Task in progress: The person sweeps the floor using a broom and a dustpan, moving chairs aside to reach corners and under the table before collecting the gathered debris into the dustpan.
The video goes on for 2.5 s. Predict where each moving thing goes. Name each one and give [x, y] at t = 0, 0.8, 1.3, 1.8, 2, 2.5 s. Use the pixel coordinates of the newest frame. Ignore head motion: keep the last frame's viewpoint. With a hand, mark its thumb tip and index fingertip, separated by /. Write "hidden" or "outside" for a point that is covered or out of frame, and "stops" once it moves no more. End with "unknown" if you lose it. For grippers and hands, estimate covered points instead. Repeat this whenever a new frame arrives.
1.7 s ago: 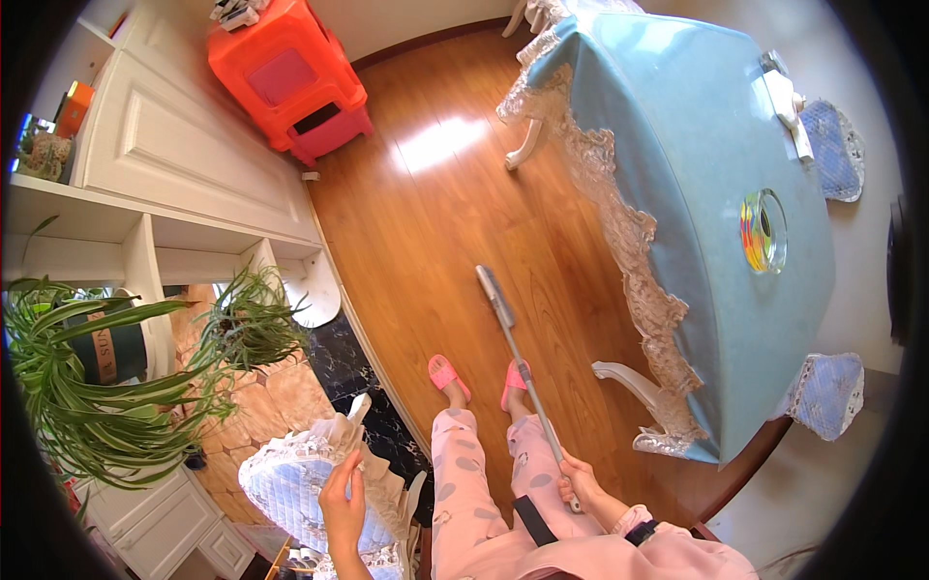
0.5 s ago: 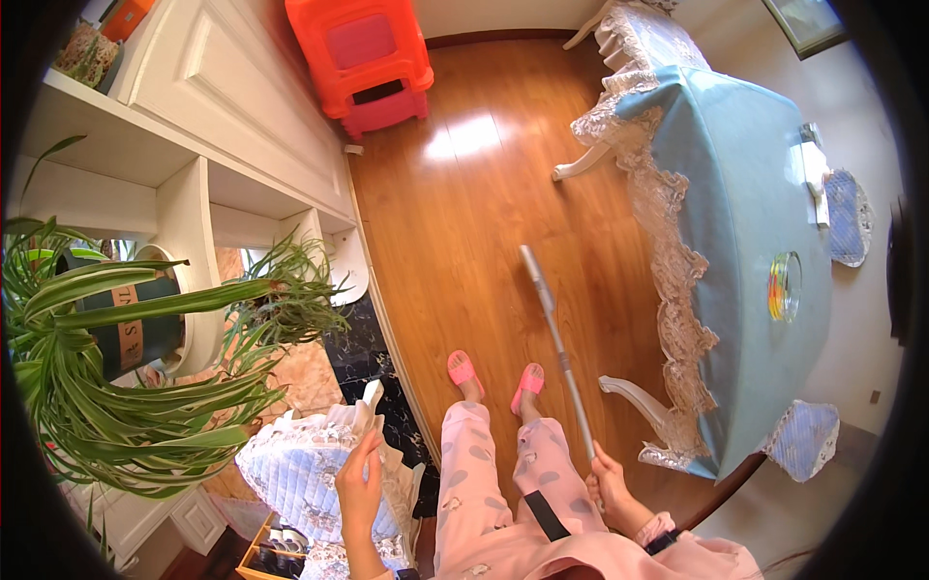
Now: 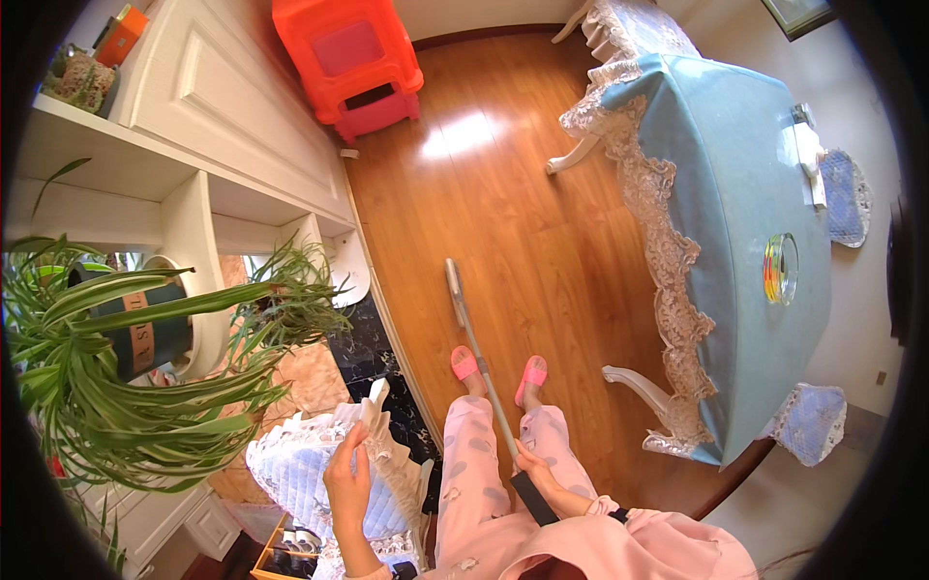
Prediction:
grey long-handled broom: [480, 365] [579, 202] [596, 68] [619, 39] [636, 49] [667, 73]
left hand: [360, 445]/[358, 422] [401, 225]/[406, 210] outside outside outside outside
right hand: [520, 452]/[516, 436] [613, 272]/[616, 287] [611, 85]/[623, 91] [631, 67]/[638, 72] [639, 70]/[646, 74] [653, 74]/[658, 80]

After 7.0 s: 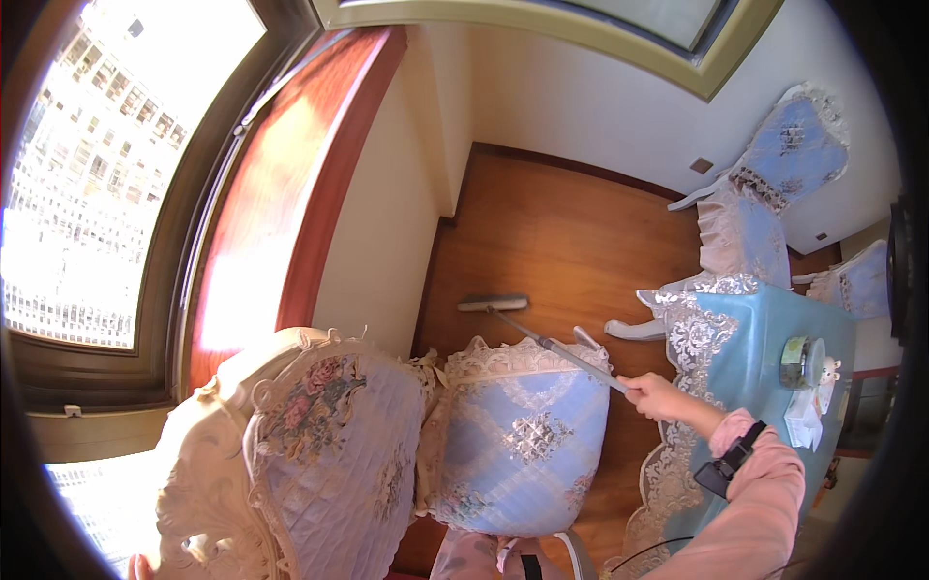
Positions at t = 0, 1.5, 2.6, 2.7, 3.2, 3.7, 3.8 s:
grey long-handled broom: [549, 344] [594, 329] [630, 289] [636, 290] [582, 358] [623, 552] [622, 555]
right hand: [631, 392]/[618, 374] [650, 390]/[642, 380] [661, 348]/[655, 343] [657, 341]/[650, 338] [608, 462]/[608, 442] outside outside

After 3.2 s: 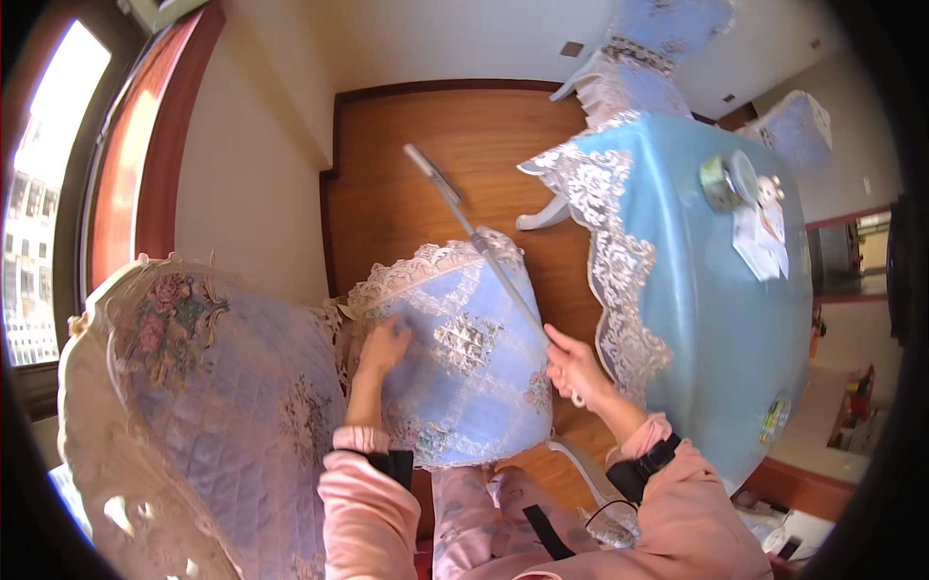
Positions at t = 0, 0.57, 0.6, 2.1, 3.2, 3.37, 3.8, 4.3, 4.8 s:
grey long-handled broom: [480, 244] [610, 440] [611, 443] [585, 492] [597, 491] [613, 470] [613, 479] [611, 428] [589, 398]
white chair with blue quilted cover: [343, 370] [343, 370] [343, 370] [397, 407] [468, 440] [481, 440] [488, 454] [421, 446] [425, 437]
left hand: [412, 332]/[400, 313] outside outside outside unknown
right hand: [551, 345]/[546, 326] [632, 535]/[630, 510] [631, 539]/[629, 514] [580, 516]/[570, 516] [590, 525]/[587, 523] [604, 515]/[598, 513] [606, 516]/[601, 516] [606, 474]/[605, 459] [596, 429]/[590, 438]

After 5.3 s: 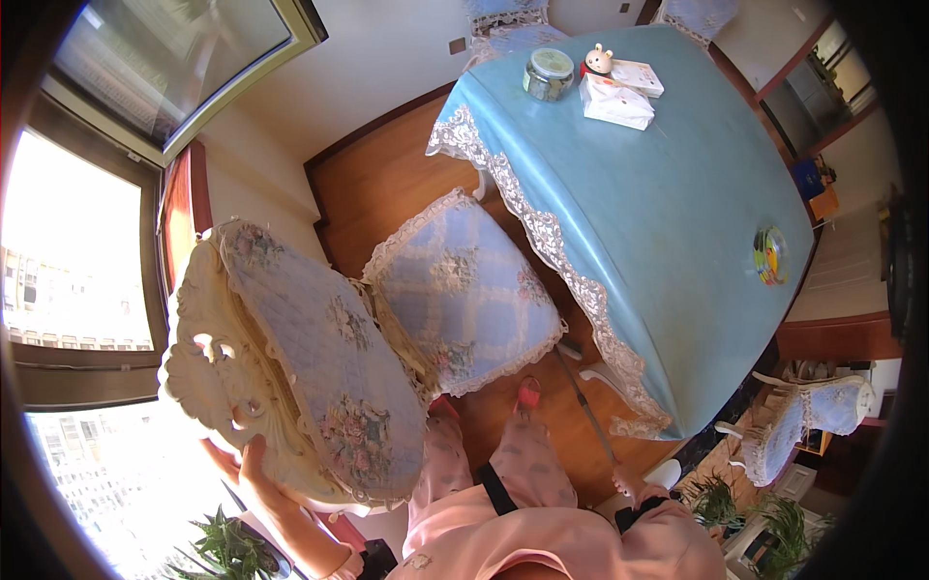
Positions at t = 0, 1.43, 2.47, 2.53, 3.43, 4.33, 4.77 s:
grey long-handled broom: [584, 402] [603, 383] hidden hidden [548, 381] [441, 203] [473, 321]
white chair with blue quilted cover: [385, 331] [466, 274] [509, 239] [514, 235] [545, 230] stops
left hand: [258, 436]/[209, 416] [396, 331]/[359, 247] [588, 331]/[563, 305] [606, 323]/[581, 303] [438, 402]/[422, 370] [405, 452]/[395, 441] [390, 432]/[378, 419]
right hand: [606, 467]/[602, 476] [600, 417]/[596, 420] [627, 450]/[621, 452] [632, 457]/[626, 459] [602, 420]/[597, 420] [473, 243]/[474, 252] [544, 360]/[534, 347]

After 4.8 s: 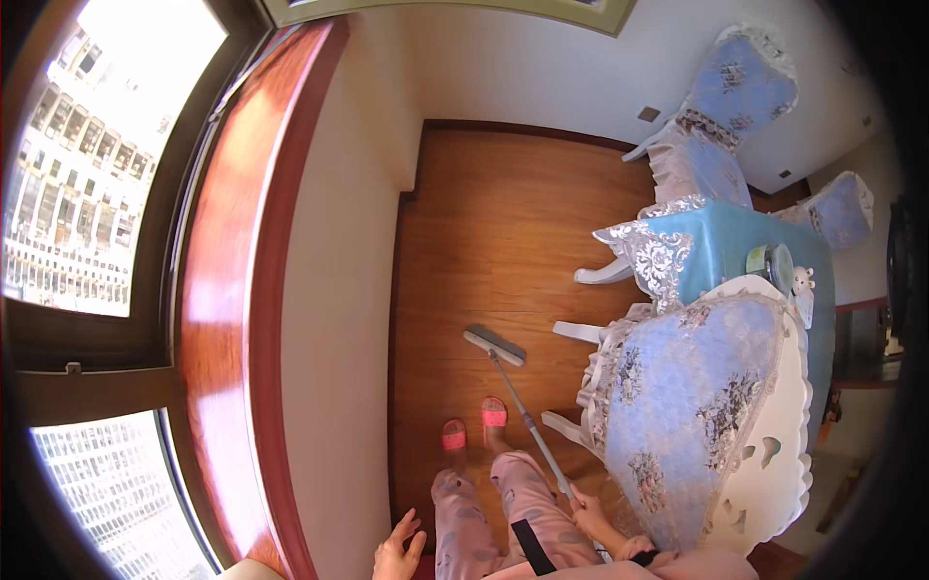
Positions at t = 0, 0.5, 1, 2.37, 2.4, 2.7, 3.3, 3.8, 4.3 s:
grey long-handled broom: [528, 420] [462, 262] [507, 461] [534, 465] [537, 451] [532, 459] [489, 465] [466, 488] [498, 553]
left hand: [422, 537]/[409, 512] [405, 559]/[391, 537] [392, 564]/[381, 541] outside outside outside outside outside outside
right hand: [572, 496]/[569, 479] [505, 331]/[498, 313] [568, 527]/[560, 508] [580, 528]/[574, 516] [579, 513]/[573, 499] [561, 508]/[554, 505] [544, 501]/[535, 488] [517, 525]/[510, 515] [574, 570]/[559, 558]

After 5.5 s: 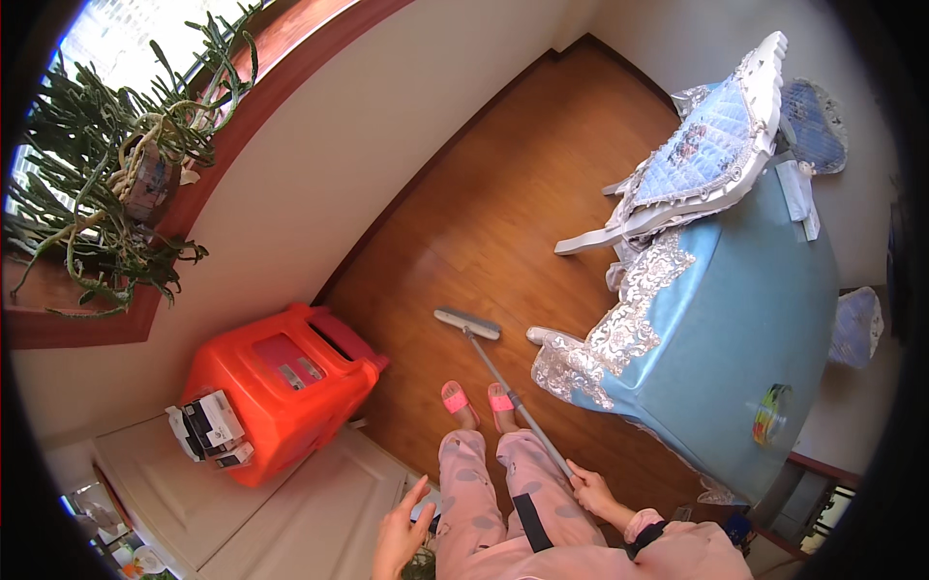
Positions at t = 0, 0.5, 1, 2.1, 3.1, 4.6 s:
grey long-handled broom: [512, 397] [545, 332] [517, 328] [436, 323] [442, 376] [602, 489]
left hand: [431, 503]/[421, 476] [420, 509]/[410, 481] [411, 504]/[402, 477] outside outside outside
right hand: [573, 473]/[569, 457] [551, 410]/[551, 396] [552, 413]/[551, 396] [501, 359]/[493, 345] [519, 398]/[509, 386] [661, 504]/[653, 496]

